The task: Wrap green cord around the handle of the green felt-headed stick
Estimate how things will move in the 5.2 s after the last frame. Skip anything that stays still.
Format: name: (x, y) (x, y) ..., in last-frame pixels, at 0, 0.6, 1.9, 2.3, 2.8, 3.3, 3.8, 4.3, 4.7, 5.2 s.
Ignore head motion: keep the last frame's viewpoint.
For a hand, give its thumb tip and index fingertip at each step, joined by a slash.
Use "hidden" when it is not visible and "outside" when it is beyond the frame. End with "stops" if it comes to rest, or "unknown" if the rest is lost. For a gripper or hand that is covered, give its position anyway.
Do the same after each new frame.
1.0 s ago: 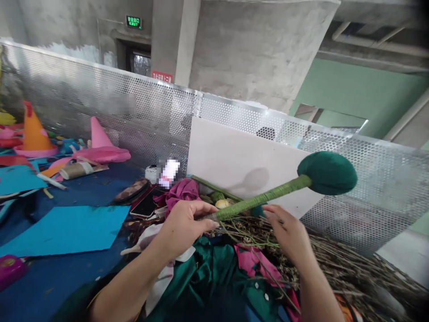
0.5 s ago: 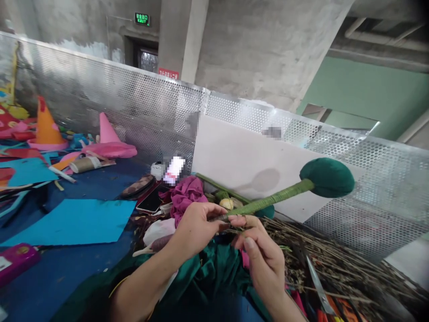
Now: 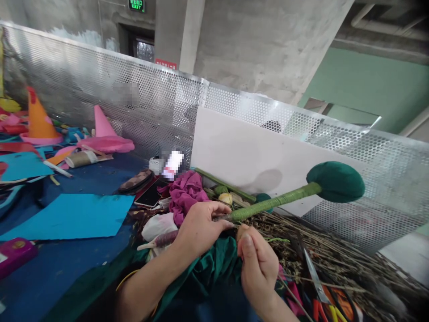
green felt-headed stick with purple-wrapped end: (263, 207) (258, 227) (238, 209) (253, 218) (255, 201) (257, 205) (254, 213) (251, 215) (257, 226) (255, 238)
thin green cord: (240, 227) (237, 220) (281, 215) (264, 213) (233, 231) (237, 224) (234, 229) (235, 225) (237, 218) (240, 221)
left hand: (230, 226)/(231, 214) (228, 229)/(230, 231) (210, 211)/(216, 206) (215, 221)/(221, 219) (222, 219)/(225, 209) (222, 222)/(227, 213) (224, 227)/(230, 220) (222, 225)/(229, 223) (225, 231)/(229, 233) (226, 235)/(229, 238)
right hand: (245, 238)/(241, 260) (245, 221)/(238, 231) (322, 219)/(321, 227) (310, 202)/(307, 200) (235, 220)/(229, 215) (249, 232)/(237, 250) (240, 239)/(234, 253) (240, 232)/(240, 253) (250, 222)/(243, 235) (245, 212)/(238, 224)

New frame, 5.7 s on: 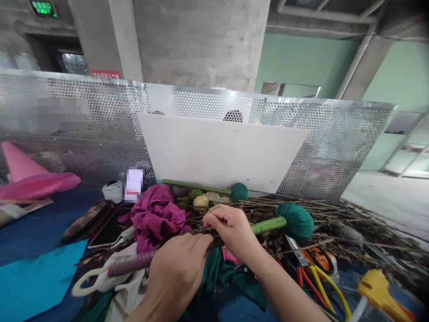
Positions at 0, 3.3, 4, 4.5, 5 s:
green felt-headed stick with purple-wrapped end: (228, 234) (113, 177) (130, 176) (146, 182) (191, 193)
thin green cord: (204, 228) hidden hidden (215, 295) (195, 258)
left hand: (203, 247)/(213, 243) (90, 210)/(99, 200) (104, 211)/(112, 201) (124, 214)/(130, 205) (166, 227)/(169, 217)

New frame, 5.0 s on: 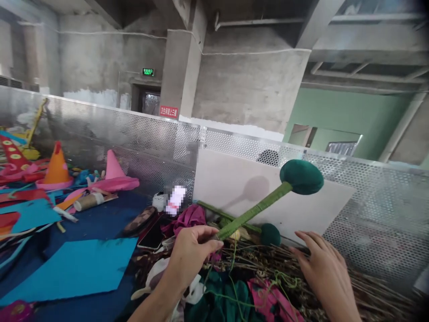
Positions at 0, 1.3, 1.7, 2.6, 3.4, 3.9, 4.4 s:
green felt-headed stick with purple-wrapped end: (243, 219) (268, 243) (273, 258) (273, 279) (249, 246) (244, 253) (272, 248)
thin green cord: (245, 282) (246, 270) (252, 297) (267, 313) (266, 255) (275, 249) (267, 272)
left hand: (222, 243)/(221, 235) (239, 269)/(242, 255) (237, 272)/(245, 269) (240, 278)/(250, 276) (222, 250)/(229, 244) (212, 255)/(223, 250) (231, 268)/(237, 260)
right hand: (294, 245)/(292, 238) (246, 289)/(247, 312) (261, 257)/(252, 269) (254, 247)/(244, 258) (313, 248)/(311, 267) (346, 253)/(348, 258) (303, 247)/(305, 256)

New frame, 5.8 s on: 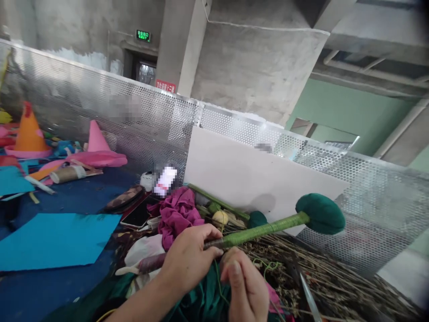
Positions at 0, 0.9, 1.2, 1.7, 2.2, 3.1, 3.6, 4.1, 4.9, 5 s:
green felt-headed stick with purple-wrapped end: (253, 233) (256, 264) (251, 262) (237, 238) (260, 238) (252, 223) (255, 227) (250, 235) (249, 261) (247, 261)
thin green cord: (220, 277) (231, 295) (232, 296) (259, 234) (222, 288) (217, 282) (222, 273) (222, 289) (235, 298) (235, 297)
left hand: (214, 250)/(222, 242) (219, 260)/(229, 258) (222, 259)/(232, 263) (205, 241)/(215, 234) (215, 252)/(221, 246) (221, 248)/(224, 233) (221, 250)/(223, 236) (220, 252)/(227, 245) (217, 259)/(231, 254) (216, 259)/(231, 257)
right hand: (235, 261)/(222, 285) (240, 234)/(232, 248) (236, 234)/(231, 250) (322, 237)/(318, 242) (294, 233)/(296, 240) (245, 257)/(236, 283) (230, 275)/(222, 296) (248, 242)/(238, 257) (233, 233)/(227, 248) (233, 233)/(227, 247)

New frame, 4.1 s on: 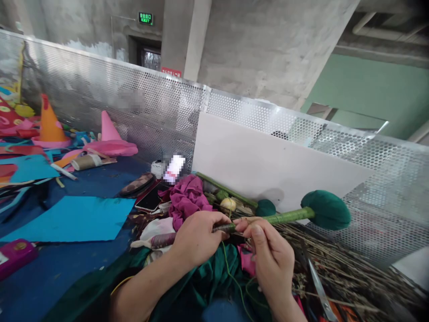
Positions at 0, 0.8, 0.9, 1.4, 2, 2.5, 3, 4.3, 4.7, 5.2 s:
green felt-headed stick with purple-wrapped end: (258, 221) (256, 245) (254, 245) (237, 218) (266, 216) (252, 200) (262, 209) (257, 242) (257, 242) (243, 224)
thin green cord: (229, 268) (242, 277) (242, 276) (261, 222) (227, 258) (222, 237) (225, 249) (242, 279) (243, 278) (264, 222)
left hand: (227, 235)/(234, 229) (224, 241)/(238, 238) (224, 242)/(238, 240) (208, 221)/(220, 215) (221, 234)/(229, 226) (225, 226)/(230, 217) (231, 231)/(232, 221) (225, 241)/(236, 241) (227, 242)/(241, 240) (209, 224)/(222, 218)
right hand: (256, 227)/(246, 241) (240, 218)/(234, 232) (240, 218)/(234, 231) (307, 226)/(302, 237) (287, 220)/(290, 231) (243, 239)/(232, 250) (249, 236)/(239, 257) (245, 217)/(236, 228) (243, 218)/(236, 232) (319, 225)/(316, 237)

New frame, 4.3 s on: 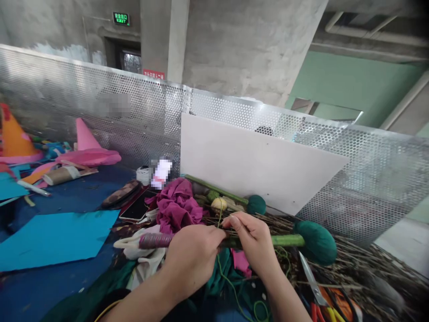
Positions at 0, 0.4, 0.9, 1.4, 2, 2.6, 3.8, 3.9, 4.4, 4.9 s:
green felt-headed stick with purple-wrapped end: (245, 241) (245, 241) (231, 224) (240, 216) (235, 201) (243, 206) (244, 231) (246, 233) (249, 240) (245, 238)
thin green cord: (229, 282) (231, 281) (252, 220) (236, 231) (206, 253) (210, 262) (228, 284) (230, 285) (237, 285) (236, 284)
left hand: (213, 244)/(224, 243) (215, 245)/(229, 241) (196, 229)/(210, 221) (200, 234)/(212, 226) (211, 229)/(219, 219) (217, 232)/(221, 221) (214, 239)/(221, 236) (215, 241)/(220, 238) (216, 244)/(221, 240) (218, 237)/(227, 236)
right hand: (231, 218)/(223, 229) (229, 218)/(224, 233) (302, 216)/(301, 228) unknown

